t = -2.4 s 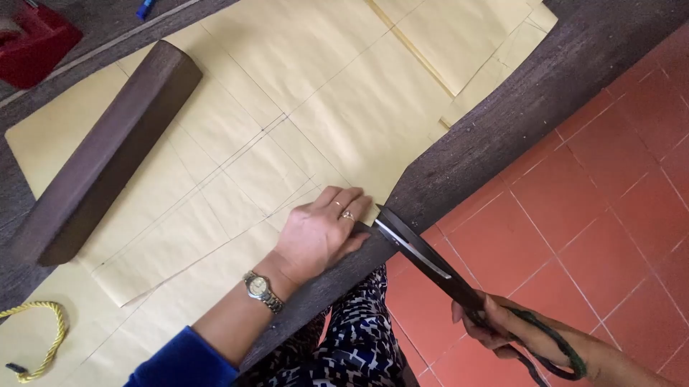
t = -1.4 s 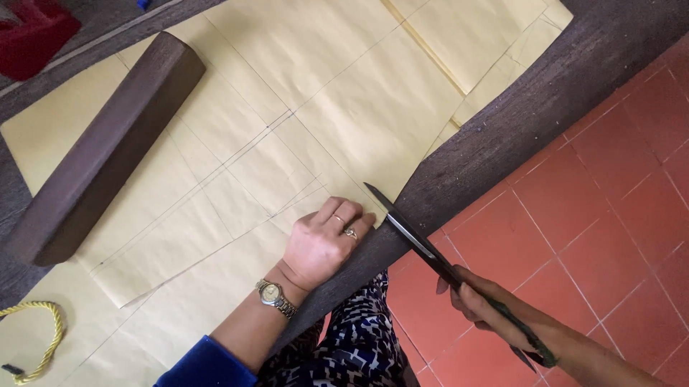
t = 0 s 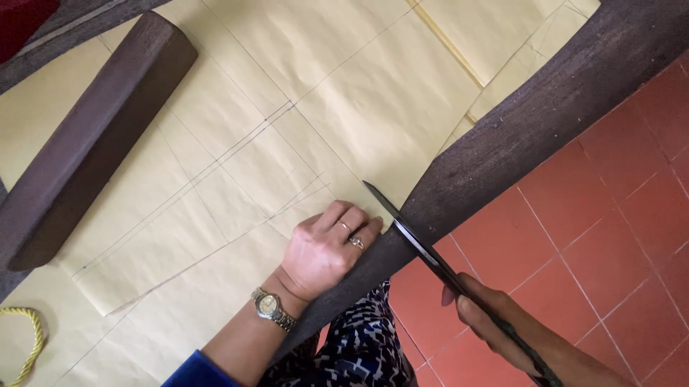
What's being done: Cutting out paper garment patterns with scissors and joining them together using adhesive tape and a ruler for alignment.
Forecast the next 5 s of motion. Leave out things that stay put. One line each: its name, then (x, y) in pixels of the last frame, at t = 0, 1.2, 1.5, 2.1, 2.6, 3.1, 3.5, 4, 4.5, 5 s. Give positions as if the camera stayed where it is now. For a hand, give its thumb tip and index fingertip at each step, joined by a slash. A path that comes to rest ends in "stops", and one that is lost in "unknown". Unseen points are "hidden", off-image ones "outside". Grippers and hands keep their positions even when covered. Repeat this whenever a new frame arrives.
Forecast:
large green-handled scissors: (458, 286) (448, 274) (447, 274) (447, 274) (446, 274) (444, 268) (434, 258) (428, 253) stops
left hand: (366, 219)/(379, 219) (370, 218)/(379, 215) (371, 217)/(379, 216) (373, 218)/(380, 218) (374, 218)/(379, 218) (327, 188)/(326, 147) (324, 185)/(323, 148) (322, 184)/(321, 145) (324, 182)/(321, 145) (317, 178)/(309, 139)
right hand: (458, 296)/(436, 315) (456, 295)/(441, 314) (456, 293)/(436, 317) (458, 315)/(429, 289) (460, 304)/(435, 280) (449, 288)/(426, 262) (451, 293)/(431, 268) (427, 274)/(406, 247) (423, 281)/(402, 250) (451, 286)/(420, 263)

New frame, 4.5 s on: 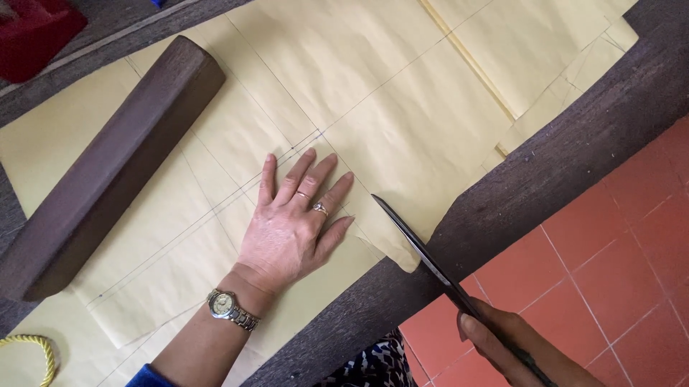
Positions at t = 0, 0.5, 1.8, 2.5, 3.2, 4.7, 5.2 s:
large green-handled scissors: (461, 298) (458, 293) (451, 297) (451, 288) (452, 290) (445, 280) (441, 276)
left hand: (352, 217)/(350, 178) (346, 214)/(339, 172) (326, 208)/(321, 162) (324, 199)/(322, 154) (325, 200)/(322, 156) unknown
right hand: (457, 332)/(430, 291) (483, 334)/(447, 303) (465, 349)/(443, 294) (461, 309)/(432, 290) (446, 304)/(449, 333) (435, 288)/(422, 306) (432, 285)/(436, 312)

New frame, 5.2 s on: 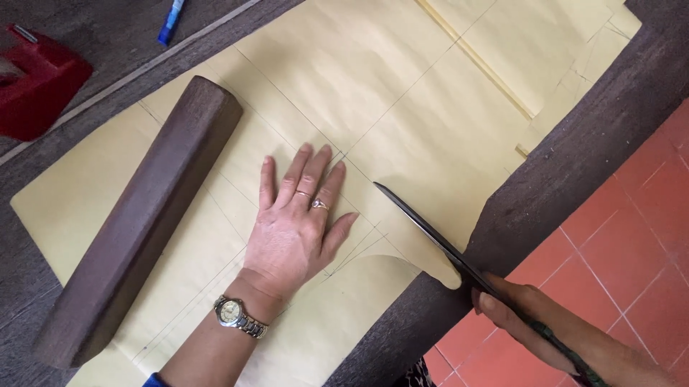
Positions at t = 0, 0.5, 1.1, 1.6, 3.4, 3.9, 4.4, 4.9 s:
large green-handled scissors: (482, 283) (471, 271) (469, 269) (455, 256) (426, 232) (417, 221) (414, 214) (398, 205)
left hand: (356, 213)/(341, 168) (353, 213)/(340, 167) (352, 210)/(339, 165) (351, 211)/(334, 162) (313, 182)/(304, 134) (308, 174)/(287, 127) stops
right hand: (476, 293)/(481, 319) (465, 282)/(466, 311) (463, 284)/(427, 263) (468, 290)/(439, 243) (451, 334)/(406, 261) (441, 294)/(405, 246) (432, 268)/(413, 218) (430, 274)/(396, 223)

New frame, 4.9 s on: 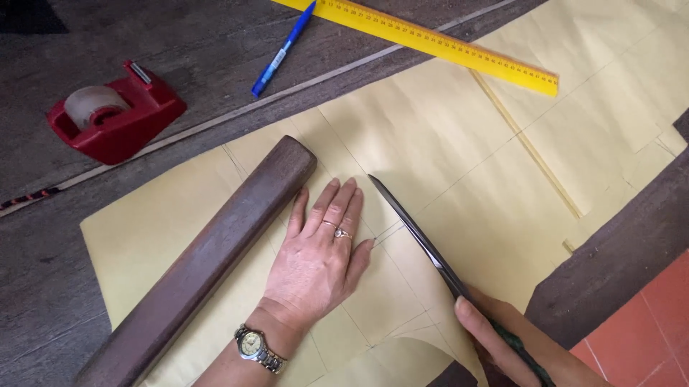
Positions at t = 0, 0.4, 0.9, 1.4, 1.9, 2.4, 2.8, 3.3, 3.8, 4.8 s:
large green-handled scissors: (458, 288) (450, 278) (450, 275) (439, 261) (438, 260) (432, 248) (431, 246) (432, 247) (431, 244) (432, 241)
tan paper garment pattern: (404, 224) (404, 224) (404, 224) (404, 224) (404, 224) (404, 224) (404, 224) (404, 224) (416, 238) (417, 236)
left hand: (371, 241)/(359, 192) (371, 241)/(356, 191) (371, 240)/(357, 190) (371, 241)/(355, 189) (372, 241)/(356, 189) (373, 243)/(356, 189) (372, 241)/(356, 188) (320, 158)/(329, 155) (317, 138)/(321, 129) (313, 136)/(319, 127)
right hand: (487, 370)/(453, 306) (475, 359)/(446, 300) (478, 345)/(445, 292) (435, 275)/(414, 250) (441, 276)/(420, 251) (430, 257)/(399, 256) (430, 255)/(414, 277) (436, 263)/(434, 296) (441, 271)/(434, 295) (438, 263)/(415, 278)

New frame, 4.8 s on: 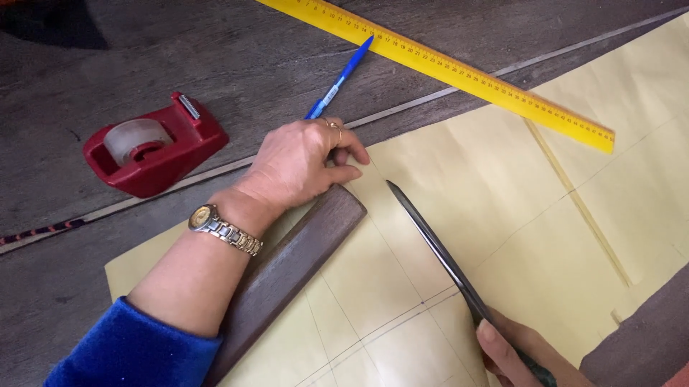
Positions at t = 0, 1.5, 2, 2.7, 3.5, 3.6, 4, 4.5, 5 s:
large green-handled scissors: (469, 296) (457, 280) (453, 275) (451, 270) (611, 277) (657, 259) outside outside outside
tan paper garment pattern: (455, 289) (451, 294) (445, 300) (444, 301) (446, 294) (446, 294) (446, 294) (446, 294) (456, 287)
left hand: (354, 173)/(361, 164) (349, 172)/(354, 159) (352, 172)/(348, 159) (353, 171)/(347, 160) (357, 155)/(354, 151) (356, 159)/(359, 142) outside/(429, 371) outside outside/(466, 380)
right hand: (478, 323)/(447, 332) (457, 306)/(438, 277) (449, 297)/(432, 281) (446, 287)/(426, 268) (555, 275)/(561, 280) (590, 259)/(596, 253) (658, 166)/(685, 148) (636, 157)/(651, 125) (587, 175)/(575, 152)

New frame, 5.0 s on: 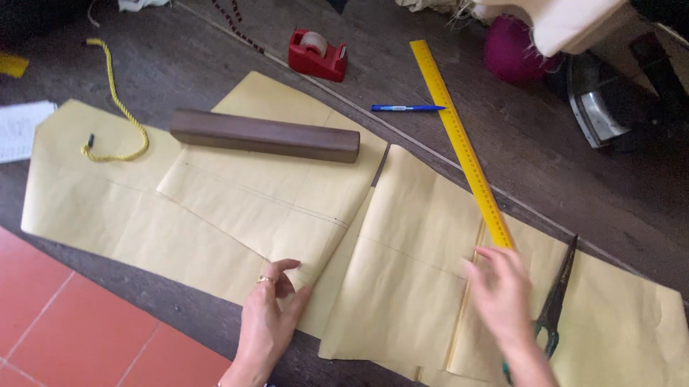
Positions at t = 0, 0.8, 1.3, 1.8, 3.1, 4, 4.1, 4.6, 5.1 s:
large green-handled scissors: (549, 317) (549, 317) (549, 317) (549, 317) (549, 317) (581, 280) (568, 247) (518, 162) (519, 170)
long yellow ruler: (461, 145) (461, 145) (461, 145) (461, 145) (484, 95) (490, 100) stops
left hand: (308, 288)/(298, 266) (319, 278)/(317, 271) (314, 276)/(315, 270) (288, 285)/(268, 263) (218, 266)/(223, 264) (360, 310)/(373, 291) (362, 317)/(373, 292) (317, 313)/(309, 285) (203, 314)/(190, 302)
right hand: (469, 266)/(477, 252) (383, 195)/(387, 189) (337, 158)/(345, 122) (371, 169)/(376, 143) (541, 164)/(545, 138) (546, 309)/(584, 279) (545, 277)/(567, 234) (524, 185)/(520, 151) (440, 148)/(438, 120)

